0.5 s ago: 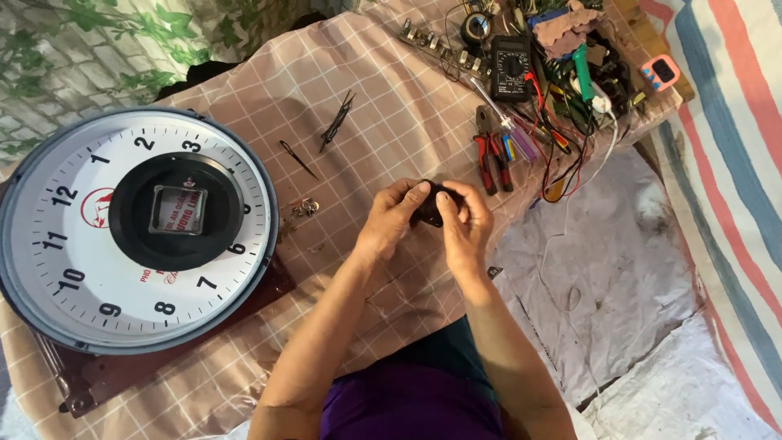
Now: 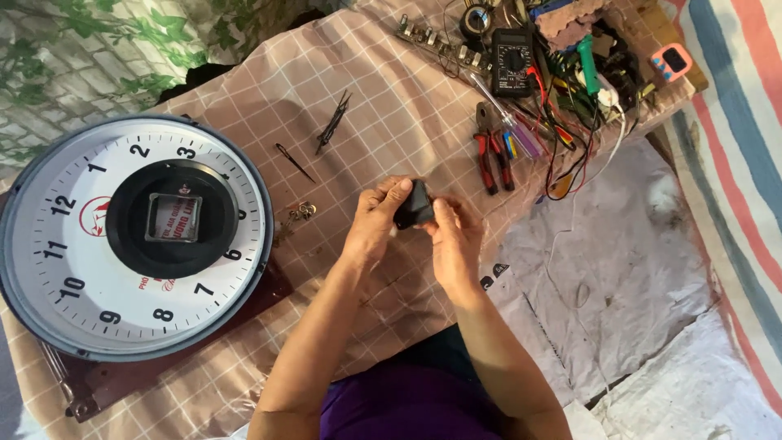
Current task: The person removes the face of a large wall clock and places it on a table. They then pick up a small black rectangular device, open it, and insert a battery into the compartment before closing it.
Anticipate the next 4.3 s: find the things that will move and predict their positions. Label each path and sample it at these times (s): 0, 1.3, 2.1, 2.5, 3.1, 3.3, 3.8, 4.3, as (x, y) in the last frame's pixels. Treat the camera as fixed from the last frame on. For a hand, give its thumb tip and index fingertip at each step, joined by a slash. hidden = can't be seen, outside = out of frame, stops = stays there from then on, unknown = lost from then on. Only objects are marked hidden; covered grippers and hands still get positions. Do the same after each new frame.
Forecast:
small black rectangular clock movement: (413, 205) (400, 211) (405, 211) (406, 213) (431, 211) (430, 202) (426, 206) (427, 199)
left hand: (413, 178)/(422, 184) (412, 187)/(410, 193) (416, 185)/(412, 192) (423, 191)/(420, 193) (428, 194)/(431, 196) (419, 185)/(425, 194) (422, 191)/(421, 182) (412, 193)/(412, 188)
right hand: (438, 200)/(435, 194) (421, 210)/(417, 205) (423, 214)/(423, 208) (415, 209)/(421, 201) (436, 196)/(441, 190) (440, 179)/(436, 180) (437, 195)/(440, 183) (434, 209)/(445, 180)

